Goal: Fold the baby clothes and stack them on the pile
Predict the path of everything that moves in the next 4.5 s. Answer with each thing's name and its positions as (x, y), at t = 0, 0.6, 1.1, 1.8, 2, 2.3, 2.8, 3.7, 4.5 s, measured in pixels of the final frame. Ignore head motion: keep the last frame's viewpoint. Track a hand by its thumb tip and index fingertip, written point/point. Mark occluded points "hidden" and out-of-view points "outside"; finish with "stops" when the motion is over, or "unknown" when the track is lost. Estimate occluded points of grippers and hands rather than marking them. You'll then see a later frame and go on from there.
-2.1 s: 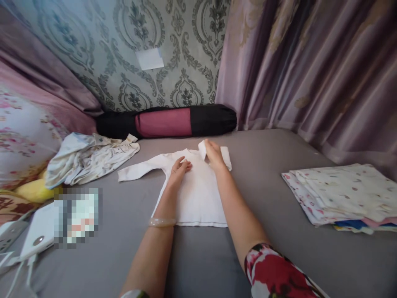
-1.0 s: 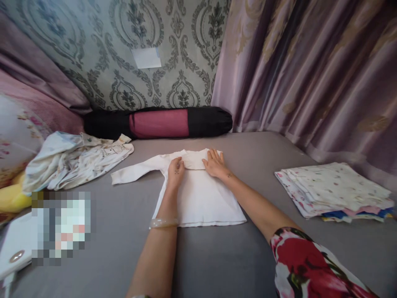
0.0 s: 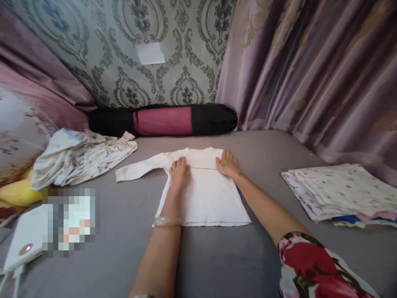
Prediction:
white long-sleeved baby shirt: (202, 185) (200, 186) (198, 188) (194, 188) (194, 188) (195, 189) (196, 188) (194, 186) (202, 184)
left hand: (188, 166)/(186, 157) (187, 166)/(186, 157) (184, 166)/(183, 158) (165, 158)/(164, 153) (156, 159)/(156, 155) (132, 171)/(125, 169) (134, 175)/(120, 179) (131, 147)/(132, 142) (206, 157)/(203, 155)
right hand: (218, 158)/(225, 151) (204, 163)/(208, 155) (186, 164)/(189, 156) (177, 156)/(182, 151) (177, 156)/(183, 149) (178, 157)/(183, 149) (178, 157)/(183, 150) (159, 169)/(169, 154) (215, 146)/(202, 153)

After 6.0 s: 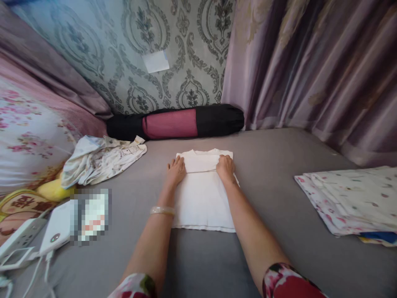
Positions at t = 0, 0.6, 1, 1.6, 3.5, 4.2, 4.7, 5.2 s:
left hand: (183, 164)/(183, 158) (187, 160)/(187, 156) (197, 163)/(198, 158) (193, 160)/(187, 156) (173, 176)/(174, 176) (176, 181)/(170, 177) (170, 219)/(172, 209) (160, 213)/(168, 205)
right hand: (222, 160)/(219, 160) (219, 158)/(217, 152) (201, 165)/(198, 159) (208, 161)/(213, 155) (235, 174)/(235, 173) (234, 181)/(236, 175) (242, 223)/(236, 214) (246, 214)/(239, 210)

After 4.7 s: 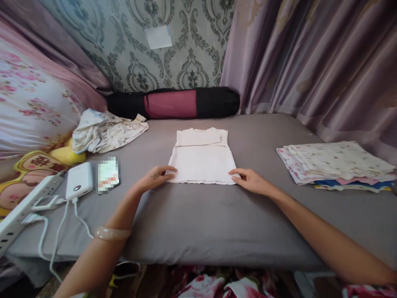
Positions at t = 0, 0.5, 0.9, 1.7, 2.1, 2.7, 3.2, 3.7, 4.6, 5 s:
white long-sleeved baby shirt: (202, 156) (202, 154) (202, 138) stops
left hand: (175, 175)/(176, 171) (167, 171)/(172, 167) (173, 143)/(171, 145) (175, 133)/(176, 134) (180, 129)/(179, 132) (180, 132)/(178, 136) (176, 139)/(175, 143) (176, 141)/(175, 144) (199, 135)/(199, 132) (198, 137)/(196, 132)
right hand: (233, 178)/(228, 174) (236, 170)/(231, 169) (237, 142)/(237, 142) (233, 132)/(232, 134) (227, 130)/(229, 133) (225, 130)/(229, 132) (229, 138)/(231, 141) (231, 143)/(230, 142) (201, 137)/(199, 131) (202, 137)/(201, 132)

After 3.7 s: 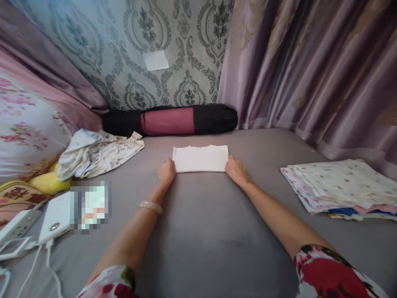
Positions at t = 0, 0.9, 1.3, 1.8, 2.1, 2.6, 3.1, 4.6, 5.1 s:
left hand: (173, 161)/(172, 163) (197, 154)/(197, 150) (196, 155)/(194, 150) (191, 154)/(183, 150) (189, 154)/(183, 150) (187, 154)/(183, 152) (185, 152)/(181, 149) (192, 155)/(187, 152) (199, 158)/(197, 153)
right hand: (231, 162)/(230, 161) (199, 156)/(197, 150) (200, 156)/(199, 150) (211, 155)/(216, 149) (214, 154)/(220, 148) (215, 154)/(221, 149) (213, 153)/(219, 147) (206, 155)/(209, 149) (202, 157)/(203, 152)

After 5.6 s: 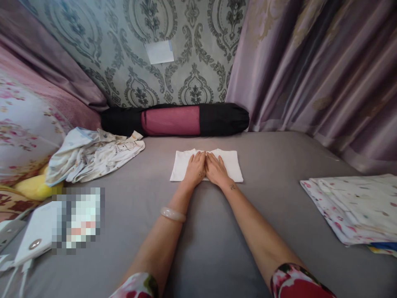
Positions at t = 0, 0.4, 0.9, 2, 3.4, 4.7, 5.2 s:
left hand: (202, 164)/(205, 154) (197, 164)/(200, 158) (177, 161)/(179, 158) (168, 159)/(171, 159) (165, 158)/(168, 157) (192, 162)/(194, 158) (194, 161)/(194, 158)
right hand: (205, 164)/(204, 156) (202, 166)/(202, 158) (197, 161)/(198, 154) (183, 163)/(185, 155) (169, 168)/(172, 160) (195, 162)/(196, 154) (200, 160)/(201, 152)

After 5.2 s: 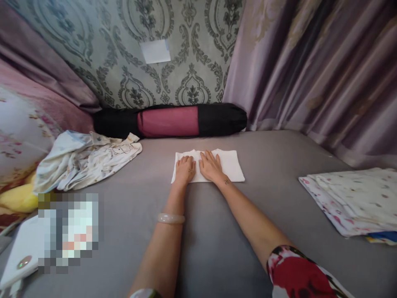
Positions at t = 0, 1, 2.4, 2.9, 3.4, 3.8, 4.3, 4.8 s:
white long-sleeved baby shirt: (207, 166) (206, 166) (206, 167) (205, 167) (207, 164) (213, 151) (217, 183) (216, 190)
left hand: (194, 162)/(194, 159) (196, 164)/(193, 158) (190, 157)/(188, 158) (184, 156)/(186, 153) (182, 150)/(183, 151) (178, 143)/(185, 141) (176, 189)/(190, 185) (174, 211)/(190, 202)
right hand: (200, 161)/(201, 153) (216, 157)/(222, 151) (221, 157)/(225, 154) (226, 153)/(225, 151) (232, 150)/(225, 147) (248, 141)/(237, 137) (260, 187)/(245, 184) (260, 209)/(242, 202)

